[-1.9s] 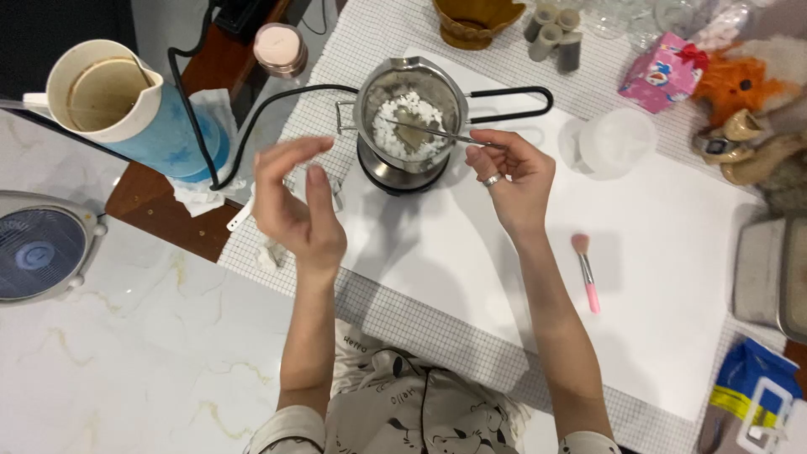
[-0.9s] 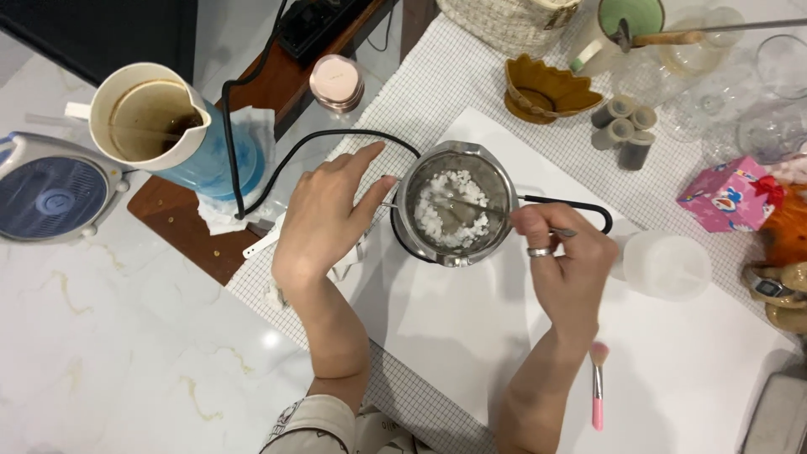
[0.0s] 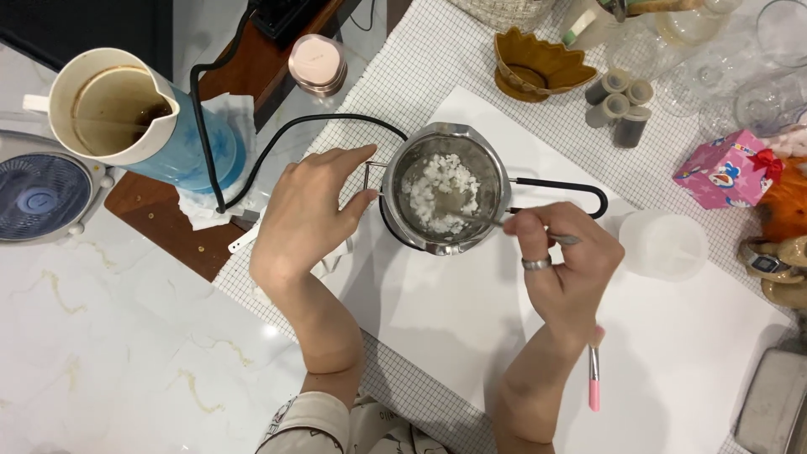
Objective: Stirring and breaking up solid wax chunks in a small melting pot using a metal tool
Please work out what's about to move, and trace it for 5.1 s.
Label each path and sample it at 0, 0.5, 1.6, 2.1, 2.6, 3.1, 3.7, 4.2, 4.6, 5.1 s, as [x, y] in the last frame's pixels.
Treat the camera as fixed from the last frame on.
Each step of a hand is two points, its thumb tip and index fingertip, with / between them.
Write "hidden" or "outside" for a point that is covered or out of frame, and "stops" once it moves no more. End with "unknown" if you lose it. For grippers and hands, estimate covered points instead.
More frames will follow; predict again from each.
thin metal stirring tool: [511, 227] [501, 212] [524, 203] [531, 217] [524, 225] [518, 240] [523, 229] [514, 243] [510, 235] [544, 246]
left hand: [365, 195]/[377, 153] [372, 198]/[381, 159] [373, 195]/[380, 159] [371, 196]/[379, 158] [376, 220]/[371, 188] [386, 225]/[370, 199] [392, 231]/[382, 203] [391, 234]/[381, 205] [389, 228]/[377, 203] [386, 232]/[374, 198]
right hand: [522, 207]/[513, 234] [515, 200]/[507, 219] [533, 192]/[523, 204] [553, 213]/[535, 227] [533, 210]/[529, 233] [529, 239]/[526, 251] [535, 246]/[529, 243] [526, 243]/[523, 254] [518, 230]/[513, 242] [573, 238]/[549, 256]

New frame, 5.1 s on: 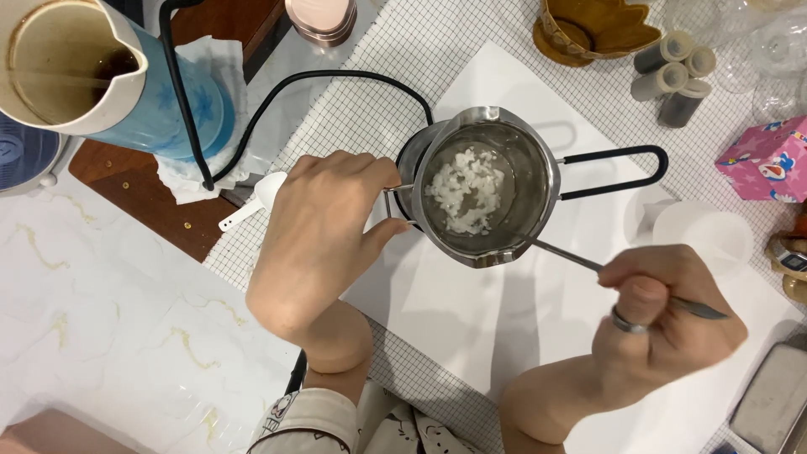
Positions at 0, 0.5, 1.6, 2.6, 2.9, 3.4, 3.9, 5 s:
thin metal stirring tool: [605, 270] [590, 263] [548, 219] [555, 218] [562, 214] [561, 214] [536, 240] [534, 225]
left hand: [406, 229]/[393, 190] [399, 220]/[393, 179] [393, 190]/[390, 129] [391, 192]/[394, 132] stops
right hand: [656, 272]/[604, 275] [644, 244]/[590, 271] [574, 239]/[543, 223] [581, 225]/[552, 223] [591, 228]/[556, 223] [584, 227]/[555, 221] [561, 250]/[537, 247] [547, 230]/[531, 233]

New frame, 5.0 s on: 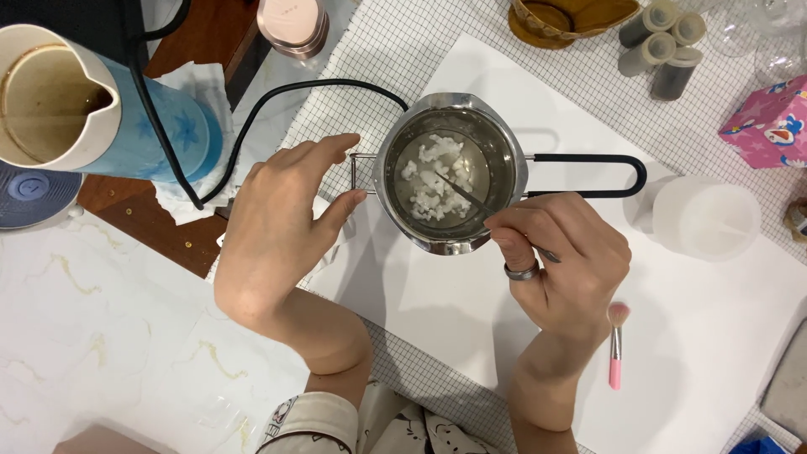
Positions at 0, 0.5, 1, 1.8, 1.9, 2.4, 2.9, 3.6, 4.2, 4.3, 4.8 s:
thin metal stirring tool: [494, 216] [506, 242] [515, 213] [504, 203] [520, 194] [475, 239] [515, 214] [528, 209] [519, 214] [535, 214] [524, 208]
right hand: [504, 221]/[495, 224] [518, 247]/[497, 244] [532, 216]/[515, 218] [510, 201]/[499, 201] [537, 194]/[521, 197] [482, 242]/[478, 241] [533, 213]/[518, 221] [545, 207]/[527, 214] [552, 227]/[524, 222] [572, 224]/[540, 222] [547, 209]/[526, 212]

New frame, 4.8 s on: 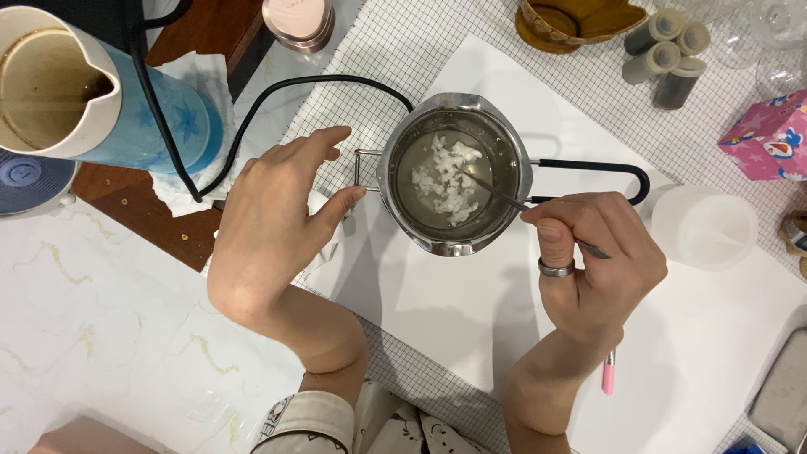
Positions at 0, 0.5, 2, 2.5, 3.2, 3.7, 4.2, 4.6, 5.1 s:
thin metal stirring tool: [530, 212] [535, 224] [519, 210] [534, 206] [539, 201] [543, 234] [496, 202] [550, 233] [499, 206]
right hand: [553, 214]/[531, 216] [566, 237]/[538, 233] [546, 220]/[521, 217] [564, 212]/[535, 213] [564, 205]/[537, 206] [562, 228]/[543, 236] [501, 212]/[492, 202] [576, 220]/[553, 233] [495, 211]/[490, 203]

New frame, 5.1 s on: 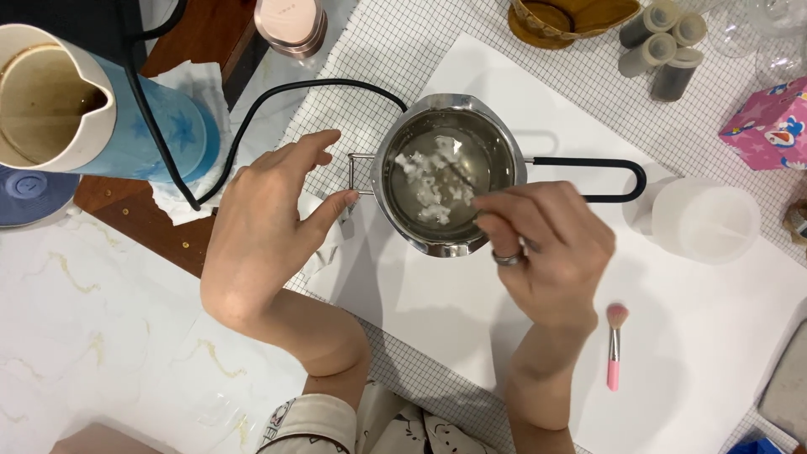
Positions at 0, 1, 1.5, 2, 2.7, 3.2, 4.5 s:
thin metal stirring tool: [489, 206] [524, 231] [542, 221] [546, 215] [513, 242] [522, 235] [518, 186]
left hand: [351, 191]/[334, 139] [345, 187]/[336, 163] [342, 180]/[340, 148] [336, 176]/[338, 147] [360, 199]/[365, 198] [373, 206]/[361, 208] [377, 194]/[358, 167]
right hand: [485, 211]/[481, 202] [542, 210]/[518, 232] [569, 201]/[536, 220] [569, 204]/[541, 213] [525, 229]/[502, 239] [526, 226]/[530, 244] [518, 181]/[510, 180]

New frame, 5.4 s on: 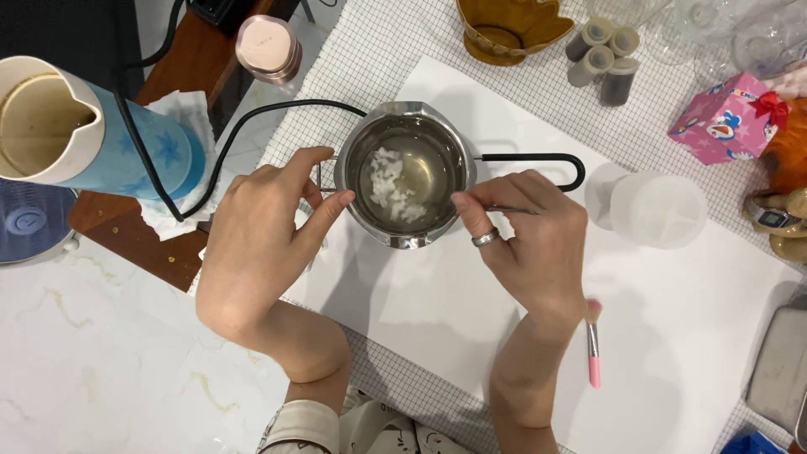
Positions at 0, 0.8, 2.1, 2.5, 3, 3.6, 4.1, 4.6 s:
thin metal stirring tool: [485, 208] [502, 202] [475, 196] [480, 199] [469, 189] [479, 209] [461, 189] [464, 199]
left hand: [348, 194]/[329, 158] [344, 189]/[325, 162] [339, 187]/[317, 168] [339, 189]/[315, 168] [340, 188]/[316, 167] [340, 186]/[318, 167] [338, 187]/[327, 165] [340, 185]/[327, 163]
right hand: [458, 193]/[471, 205] [486, 186]/[481, 191] [463, 186]/[463, 193] [463, 188]/[461, 197] [458, 177]/[453, 187] [459, 187]/[472, 209] [444, 181]/[443, 185] [447, 185]/[448, 197]

